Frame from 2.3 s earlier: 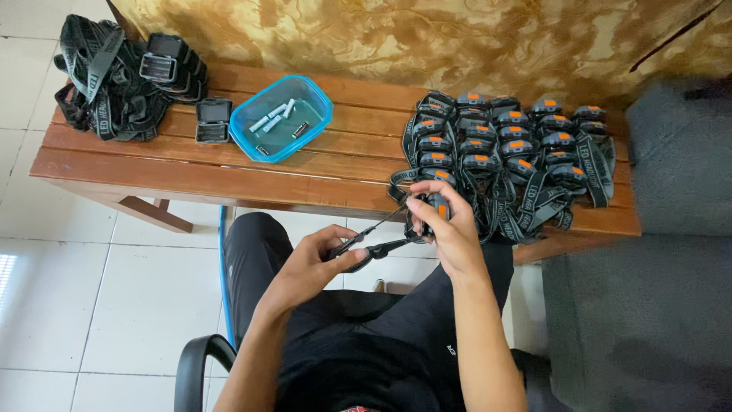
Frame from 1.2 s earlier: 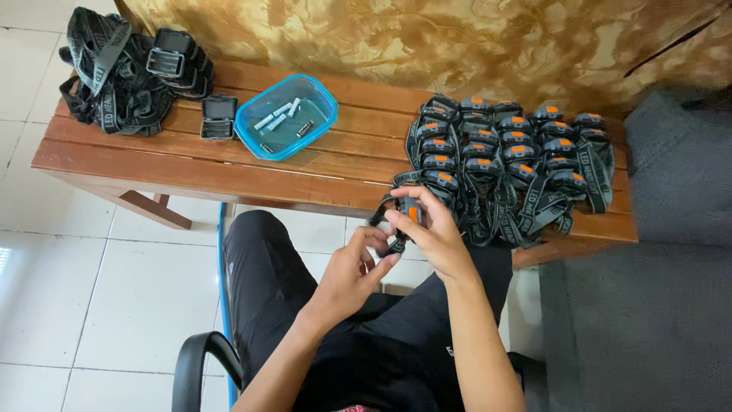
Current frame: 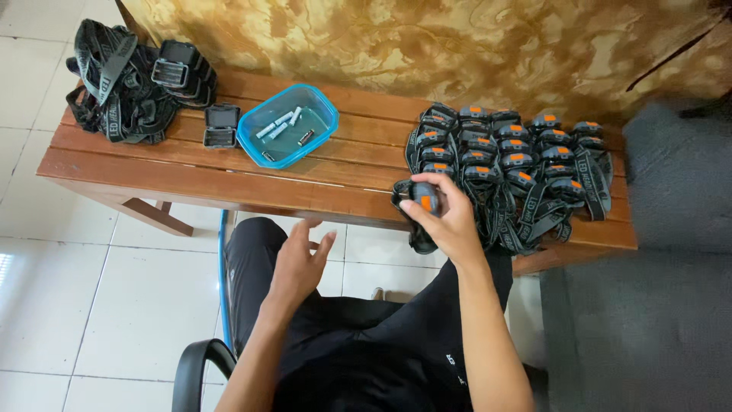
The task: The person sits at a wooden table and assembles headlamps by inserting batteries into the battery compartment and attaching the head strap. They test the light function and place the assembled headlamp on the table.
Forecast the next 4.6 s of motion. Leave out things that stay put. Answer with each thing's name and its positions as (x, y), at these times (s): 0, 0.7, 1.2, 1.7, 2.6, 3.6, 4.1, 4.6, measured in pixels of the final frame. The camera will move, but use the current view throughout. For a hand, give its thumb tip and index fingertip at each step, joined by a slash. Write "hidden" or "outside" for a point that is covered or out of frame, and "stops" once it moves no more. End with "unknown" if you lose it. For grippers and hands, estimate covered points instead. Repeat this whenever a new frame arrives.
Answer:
headlamp with orange button and strap: (424, 201) (406, 202) (372, 165) (382, 160) (368, 166) (368, 166) (373, 169) (375, 164)
left hand: (332, 234)/(319, 222) (318, 216)/(322, 206) (353, 162)/(353, 155) (353, 169)/(357, 169) (371, 176)/(363, 161) (365, 171)/(363, 149) (379, 184)/(370, 166) (365, 182)/(369, 159)
right hand: (402, 209)/(413, 182) (388, 210)/(390, 180) (361, 173)/(367, 147) (379, 165)/(382, 150) (372, 172)/(381, 146) (377, 165)/(382, 169) (382, 170)/(379, 171) (369, 182)/(374, 159)

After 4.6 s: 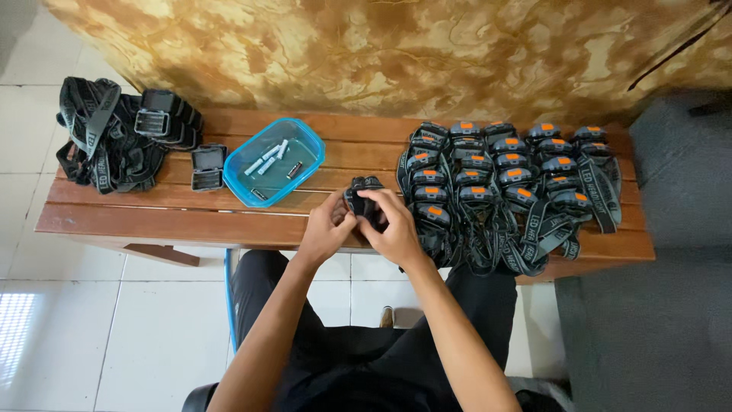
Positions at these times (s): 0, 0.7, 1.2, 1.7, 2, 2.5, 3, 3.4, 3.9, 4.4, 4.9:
left hand: (353, 214)/(356, 190) (346, 214)/(349, 201) (349, 205)/(350, 185) (352, 206)/(349, 181) (353, 206)/(350, 180) (354, 209)/(349, 180) (356, 209)/(352, 182) (351, 204)/(349, 181) (351, 205)/(349, 182) (347, 196)/(356, 191) (345, 197)/(350, 187)
right hand: (355, 217)/(358, 194) (353, 219)/(354, 196) (383, 188)/(388, 174) (359, 202)/(356, 188) (360, 201)/(359, 186) (356, 202)/(357, 190) (360, 198)/(360, 190) (359, 200)/(351, 186) (361, 204)/(357, 183) (346, 218)/(352, 186) (351, 215)/(354, 180)

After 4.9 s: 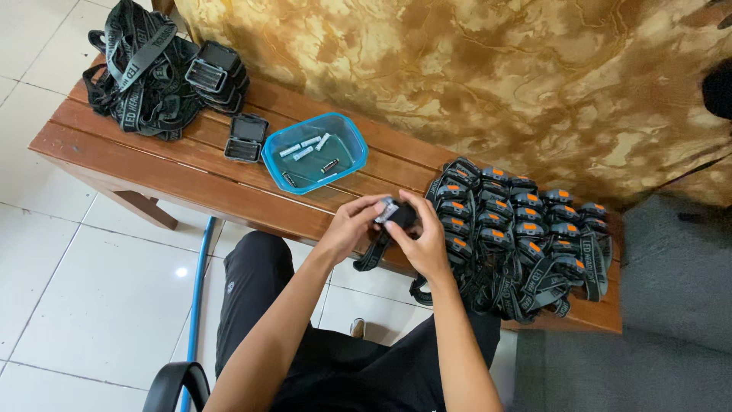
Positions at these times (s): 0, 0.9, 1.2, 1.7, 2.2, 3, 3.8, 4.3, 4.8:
left hand: (384, 206)/(389, 197) (396, 218)/(395, 189) (399, 222)/(390, 191) (398, 216)/(388, 212) (392, 214)/(382, 201) (390, 208)/(394, 196) (390, 212)/(389, 204) stops
right hand: (389, 225)/(400, 193) (401, 226)/(403, 198) (402, 228)/(401, 204) (401, 221)/(401, 203) (397, 221)/(399, 200) (394, 217)/(397, 199) (398, 221)/(405, 209) stops

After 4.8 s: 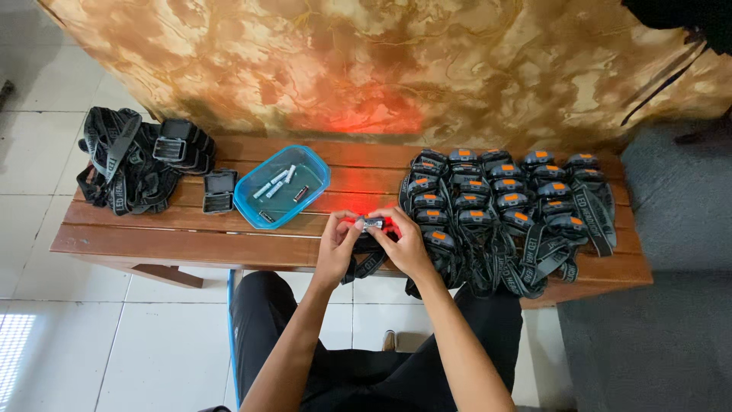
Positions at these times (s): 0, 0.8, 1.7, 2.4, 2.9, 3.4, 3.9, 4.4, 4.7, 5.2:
headlamp with orange button and strap: (372, 225) (360, 222) (361, 215) (353, 224) (364, 230) (358, 225) (356, 222) (358, 225) (359, 227) (619, 182)
left hand: (361, 224)/(357, 216) (342, 215)/(349, 213) (354, 223)/(354, 206) (362, 229)/(351, 216) (354, 218)/(353, 220) (344, 212)/(357, 213) (356, 222)/(353, 204) (359, 230)/(351, 204) (359, 231)/(353, 211) (347, 219)/(354, 214)
right hand: (369, 228)/(370, 215) (372, 228)/(375, 203) (359, 221)/(361, 210) (365, 235)/(360, 223) (359, 239)/(363, 222) (357, 242)/(376, 200) (369, 242)/(370, 211) (348, 250)/(355, 201) (348, 249)/(359, 208) (587, 183)/(640, 177)

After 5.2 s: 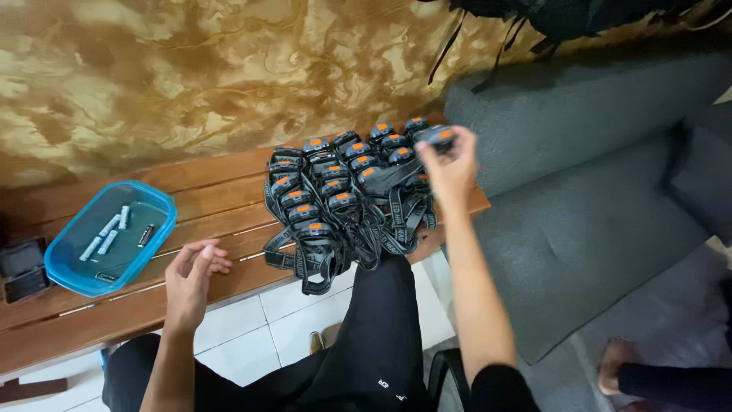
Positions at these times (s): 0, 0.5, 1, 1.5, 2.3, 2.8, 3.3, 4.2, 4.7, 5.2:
open black headlamp housing: (24, 269) (24, 269) (24, 269) (24, 269) (24, 269) (24, 269) (24, 269) outside (109, 304) (169, 282)
white AAA battery: hidden hidden hidden hidden hidden hidden hidden (185, 212) (173, 225) (236, 249)
left hand: (209, 248)/(217, 240) (203, 244)/(212, 238) (199, 242)/(210, 238) (209, 248)/(213, 247) (78, 277)/(80, 290) (105, 278)/(106, 289) (105, 280)/(109, 293) outside (122, 323)/(52, 319) (153, 308)/(130, 282)
right hand: (415, 146)/(449, 130) (424, 150)/(440, 137) (432, 161)/(435, 156) (417, 145)/(416, 145) (200, 261)/(199, 248) (158, 238)/(151, 235) (146, 257)/(151, 259) (181, 222)/(174, 208) (170, 242)/(172, 234) (231, 243)/(225, 235)

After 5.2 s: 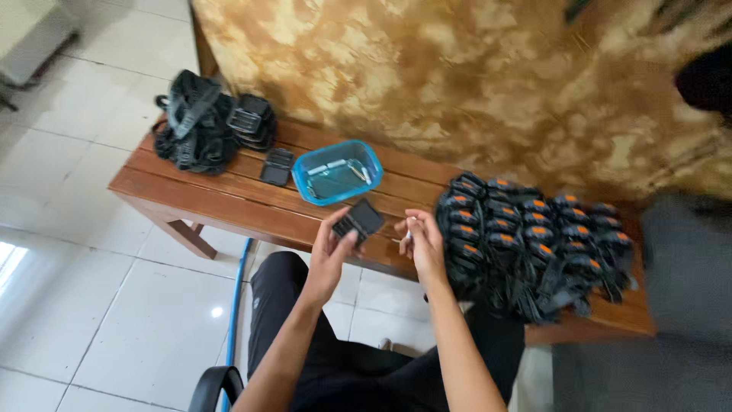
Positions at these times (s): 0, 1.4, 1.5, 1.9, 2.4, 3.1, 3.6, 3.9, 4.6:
open black headlamp housing: (357, 223) (396, 220) (397, 222) (395, 221) (393, 221) (388, 228) (387, 229) (386, 231) (391, 234)
white AAA battery: (409, 228) (407, 219) (406, 217) (401, 218) (400, 216) (392, 219) (393, 224) stops
left hand: (353, 233)/(347, 208) (398, 238)/(392, 202) (399, 238)/(396, 202) (393, 235)/(391, 196) (390, 224)/(390, 204) (383, 211)/(394, 202) (388, 212)/(397, 205) (393, 224)/(395, 206) (394, 220)/(400, 211)

